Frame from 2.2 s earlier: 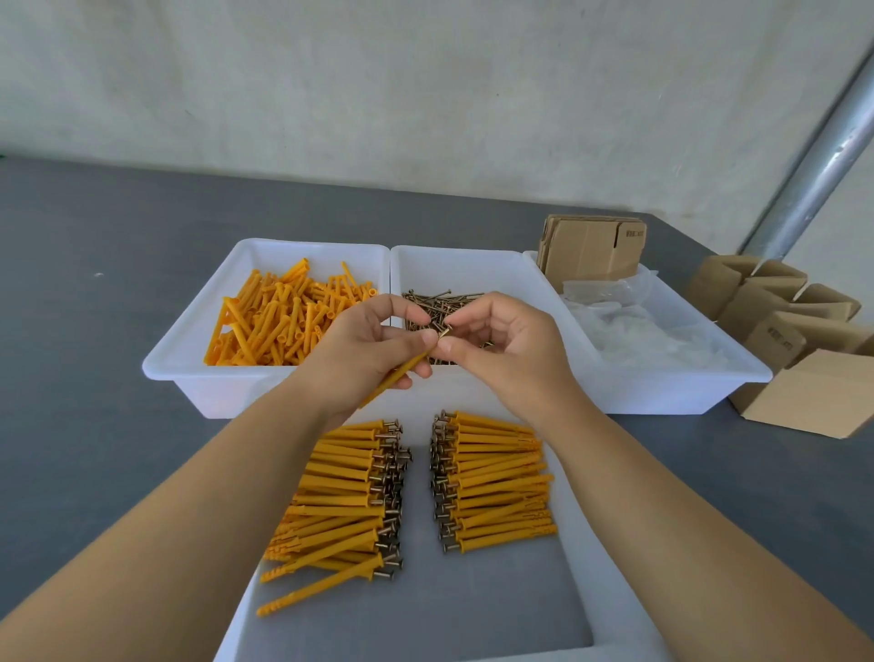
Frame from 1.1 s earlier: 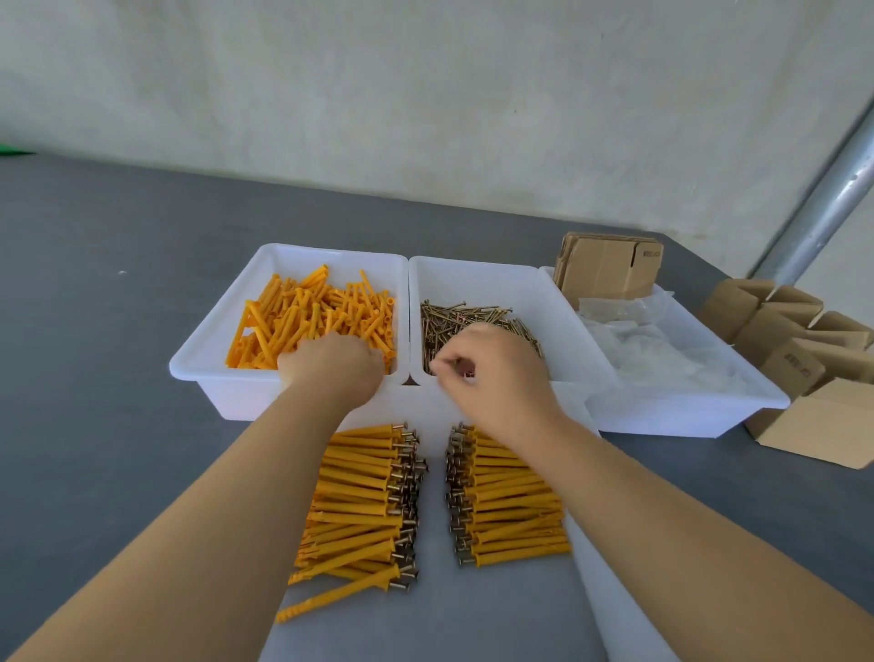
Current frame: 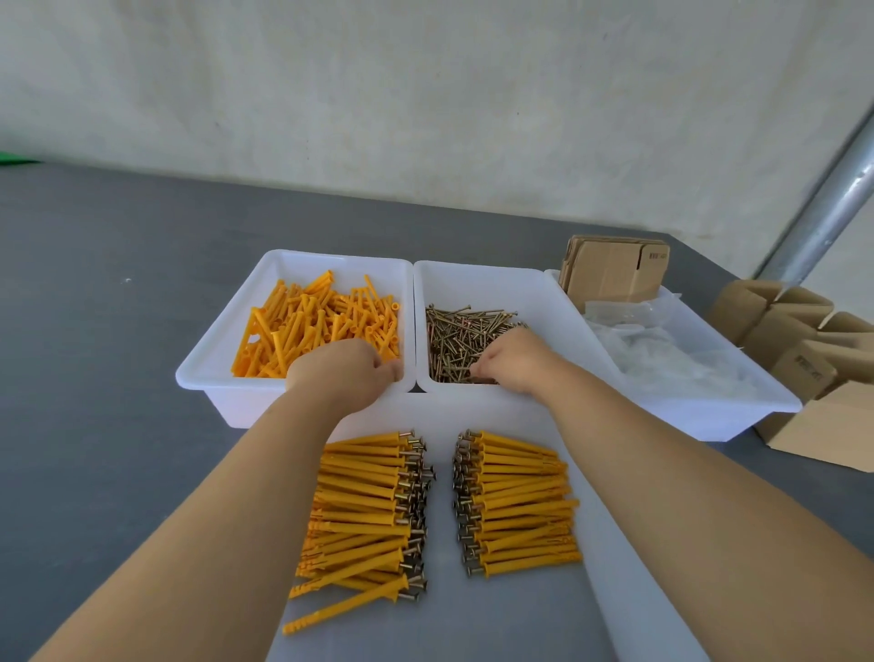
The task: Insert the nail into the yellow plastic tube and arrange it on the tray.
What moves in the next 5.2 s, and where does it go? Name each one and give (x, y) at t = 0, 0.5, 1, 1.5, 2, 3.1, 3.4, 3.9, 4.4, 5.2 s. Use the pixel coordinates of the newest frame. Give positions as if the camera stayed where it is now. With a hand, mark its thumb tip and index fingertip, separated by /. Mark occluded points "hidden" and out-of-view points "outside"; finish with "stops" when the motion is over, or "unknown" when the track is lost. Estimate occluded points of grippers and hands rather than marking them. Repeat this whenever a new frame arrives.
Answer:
yellow plastic tube: hidden (347, 318) (417, 340) (416, 355) (414, 363) hidden hidden hidden hidden hidden
metal nail: hidden (509, 314) (466, 335) (461, 345) (450, 354) hidden hidden hidden hidden hidden
yellow plastic tube: hidden hidden hidden hidden hidden hidden hidden hidden (380, 346) (432, 337)
metal nail: hidden hidden hidden hidden hidden hidden hidden hidden (494, 321) (516, 343)
left hand: (397, 358)/(364, 386) (374, 300)/(374, 312) (439, 338)/(453, 334) (439, 354)/(442, 341) (443, 355)/(427, 346) (384, 356)/(359, 391) (386, 359)/(356, 389) (386, 360)/(365, 395) (408, 334)/(397, 361) (431, 298)/(445, 268)
right hand: (468, 365)/(477, 370) (520, 332)/(503, 325) (493, 343)/(470, 327) (500, 342)/(474, 324) (456, 364)/(437, 322) (468, 340)/(473, 360) (488, 380)/(484, 361) (485, 375)/(477, 381) (514, 333)/(499, 329) (517, 331)/(495, 328)

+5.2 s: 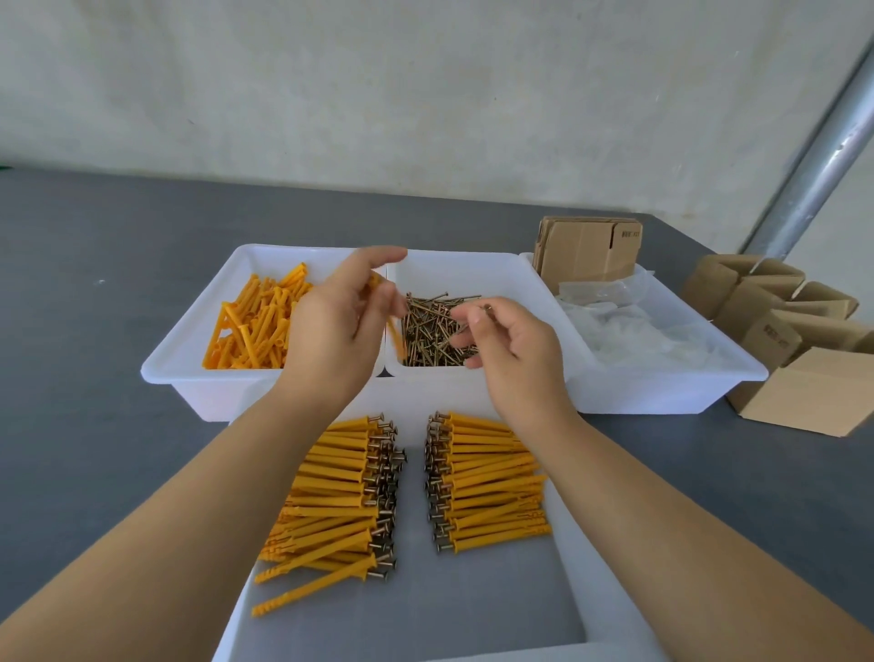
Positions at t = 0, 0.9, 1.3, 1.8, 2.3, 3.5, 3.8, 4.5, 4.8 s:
yellow plastic tube: (389, 319) (400, 347) (357, 397) (335, 426) (335, 426) hidden hidden hidden hidden
metal nail: (477, 322) (435, 338) (408, 389) hidden hidden hidden hidden hidden hidden
yellow plastic tube: hidden hidden hidden hidden hidden (364, 309) (384, 335) (384, 323) (385, 331)
metal nail: hidden hidden hidden hidden hidden (466, 291) (444, 315) stops
left hand: (385, 281)/(399, 250) (410, 337)/(433, 299) (334, 290)/(354, 283) (345, 345)/(336, 371) (365, 341)/(336, 386) (374, 297)/(380, 297) (404, 324)/(405, 339) (396, 318)/(402, 331) (402, 325)/(397, 343)
right hand: (477, 310)/(455, 308) (429, 345)/(425, 319) (400, 390)/(388, 377) (365, 401)/(379, 413) (474, 358)/(475, 350) (490, 258)/(474, 262) (484, 279)/(470, 281) (498, 280)/(476, 275) (496, 282)/(473, 272)

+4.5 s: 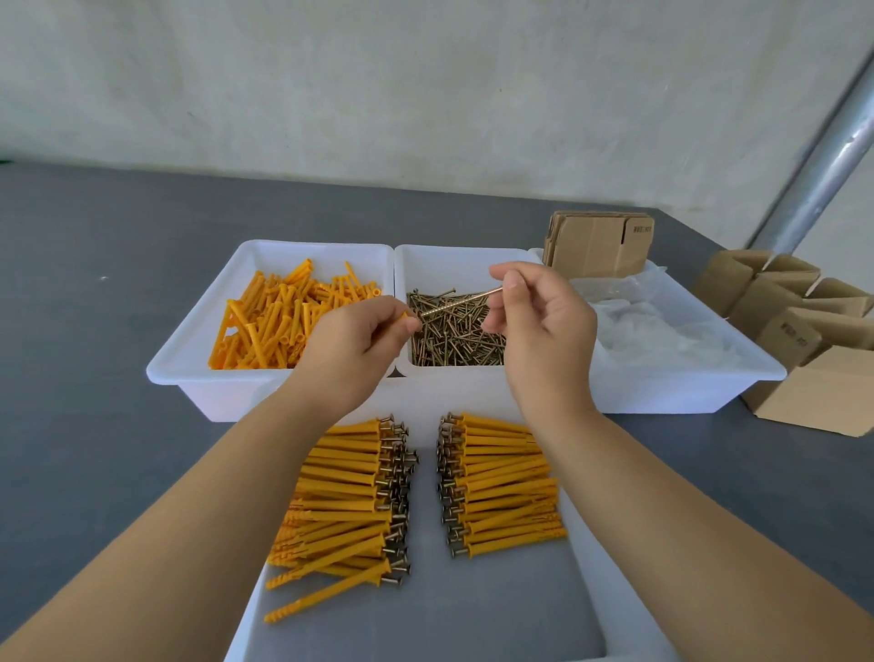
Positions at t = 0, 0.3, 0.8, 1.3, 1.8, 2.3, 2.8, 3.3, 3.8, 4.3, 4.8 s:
yellow plastic tube: (396, 322) (397, 330) (401, 346) (407, 329) (353, 415) hidden hidden hidden hidden hidden hidden
metal nail: (462, 302) (461, 308) (469, 315) (432, 320) (401, 389) hidden hidden hidden hidden hidden hidden
yellow plastic tube: hidden hidden hidden hidden hidden hidden hidden hidden (396, 314) (409, 322) (410, 359)
metal nail: hidden hidden hidden hidden hidden hidden hidden (455, 321) (460, 334) (453, 351) (469, 332)
left hand: (409, 317)/(414, 330) (415, 324)/(410, 343) (432, 338)/(437, 346) (412, 319)/(433, 351) (321, 284)/(324, 309) (353, 343)/(328, 356) (358, 341)/(324, 353) (343, 346)/(349, 348) (392, 309)/(396, 292) (385, 288)/(400, 271) (430, 352)/(455, 329)
right hand: (515, 278)/(493, 273) (513, 280)/(490, 270) (521, 283)/(497, 271) (432, 309)/(429, 298) (393, 387)/(389, 384) (408, 342)/(409, 355) (476, 365)/(478, 358) (473, 319)/(476, 325) (480, 320)/(471, 312) (483, 313)/(467, 311) (496, 304)/(483, 299)

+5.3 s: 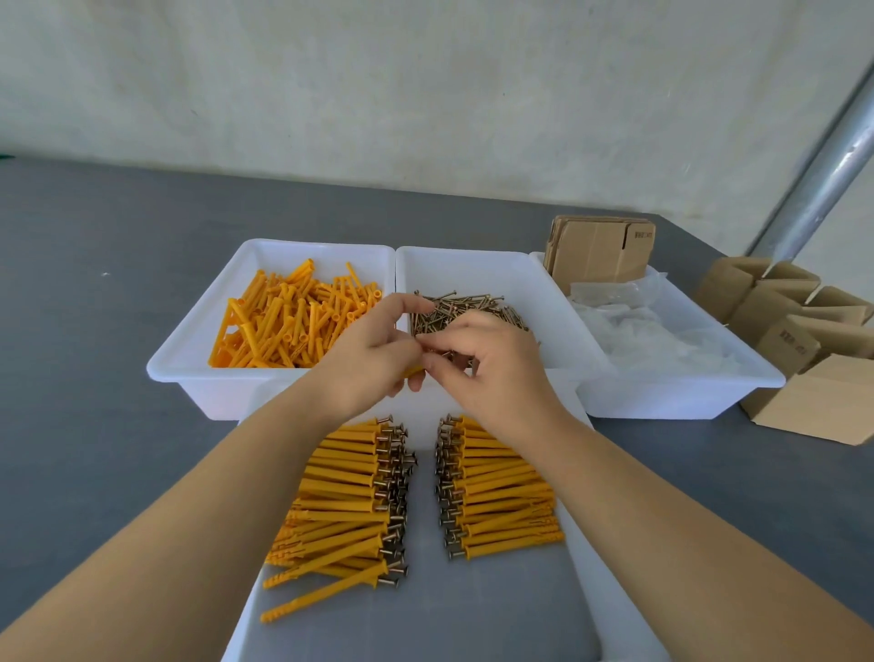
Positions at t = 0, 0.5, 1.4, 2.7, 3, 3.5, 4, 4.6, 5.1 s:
yellow plastic tube: (411, 370) (342, 406) hidden hidden hidden hidden hidden hidden hidden
metal nail: (437, 354) (388, 404) hidden hidden hidden hidden hidden hidden hidden
yellow plastic tube: hidden hidden hidden (416, 314) (400, 335) (431, 358) (374, 390) hidden hidden
metal nail: hidden hidden hidden (447, 324) (435, 327) (429, 346) (422, 364) hidden hidden
left hand: (412, 348)/(433, 309) (338, 306)/(349, 301) (370, 345)/(338, 374) (408, 304)/(398, 288) (423, 330)/(422, 325) (439, 364)/(452, 362) (356, 303)/(367, 311) (351, 342)/(346, 367) (374, 338)/(342, 377)
right hand: (424, 352)/(414, 333) (372, 404)/(374, 397) (473, 364)/(475, 361) (466, 328)/(443, 306) (456, 332)/(440, 315) (435, 354)/(418, 292) (419, 363)/(409, 356) (398, 369)/(393, 379) (468, 371)/(475, 368)

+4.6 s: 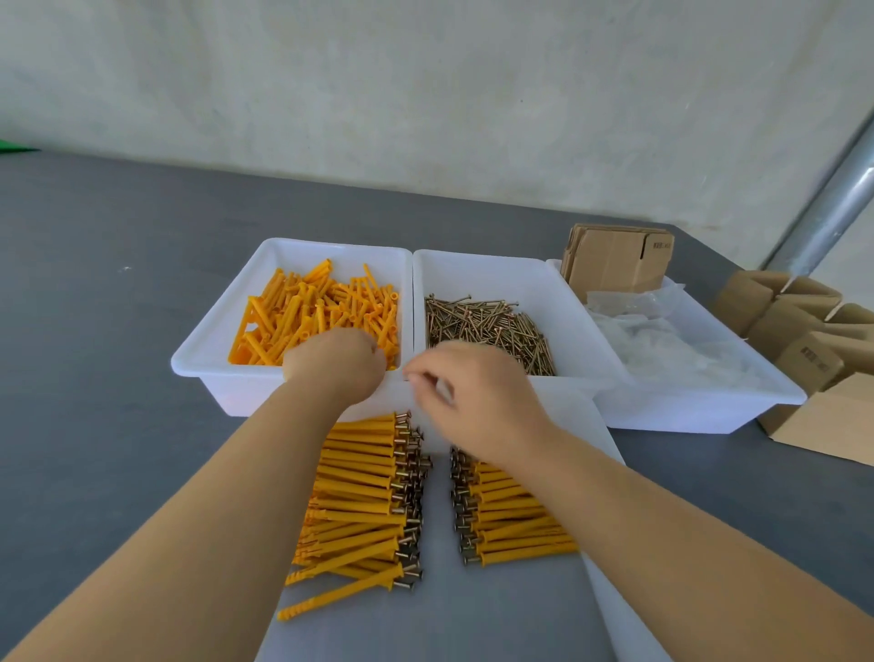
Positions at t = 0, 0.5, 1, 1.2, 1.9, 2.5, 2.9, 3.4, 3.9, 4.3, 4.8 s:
yellow plastic tube: hidden hidden hidden hidden (452, 350) (462, 366) (464, 358) (517, 405) hidden hidden hidden
metal nail: hidden hidden (478, 362) (475, 319) (510, 312) (505, 322) (494, 322) (474, 374) hidden hidden hidden
left hand: (369, 343)/(363, 368) (392, 340)/(360, 378) (404, 333)/(376, 342) (409, 308)/(386, 334) (464, 348)/(470, 352) (471, 366)/(477, 374) (475, 357)/(478, 373) (493, 394)/(496, 385) (525, 416)/(515, 416) (374, 342)/(358, 368) (391, 345)/(352, 385)
right hand: (419, 373)/(412, 383) (484, 377)/(490, 374) (486, 355)/(482, 356) (506, 310)/(499, 303) (544, 286)/(538, 265) (530, 291)/(523, 268) (514, 295)/(505, 279) (590, 278)/(570, 265) (552, 298)/(537, 288) (490, 345)/(482, 324) (483, 370)/(490, 375)

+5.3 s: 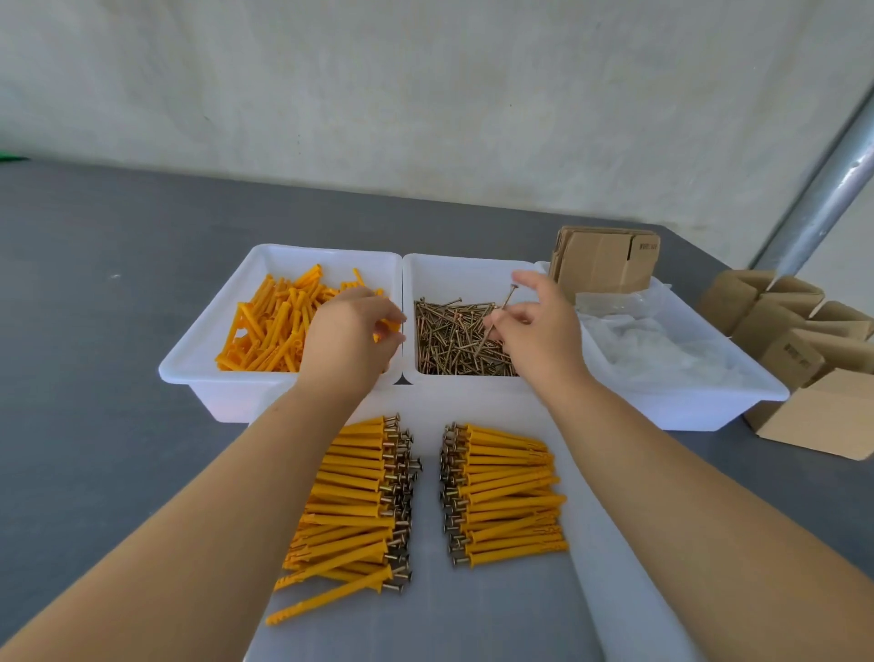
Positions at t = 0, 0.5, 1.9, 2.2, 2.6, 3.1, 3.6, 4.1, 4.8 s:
yellow plastic tube: (386, 326) (437, 344) (355, 421) (355, 421) (355, 421) (355, 421) (355, 421) (355, 421) hidden
metal nail: (497, 317) (498, 293) hidden hidden hidden hidden hidden hidden hidden
yellow plastic tube: hidden hidden hidden hidden hidden hidden hidden (373, 288) (437, 333)
metal nail: hidden hidden hidden hidden hidden hidden (486, 344) (495, 306) (518, 292)
left hand: (395, 330)/(399, 318) (461, 339)/(466, 319) (347, 343)/(370, 330) (375, 342)/(340, 381) (381, 348)/(347, 391) (368, 349)/(365, 361) (359, 351)/(361, 369) (350, 318)/(378, 289) (440, 333)/(417, 373)
right hand: (497, 312)/(505, 275) (502, 289)/(524, 247) (489, 337)/(479, 334) (482, 370)/(485, 375) (474, 367)/(470, 375) (469, 373)/(483, 375) (476, 340)/(484, 323) (481, 312)/(505, 269) (504, 291)/(546, 240)

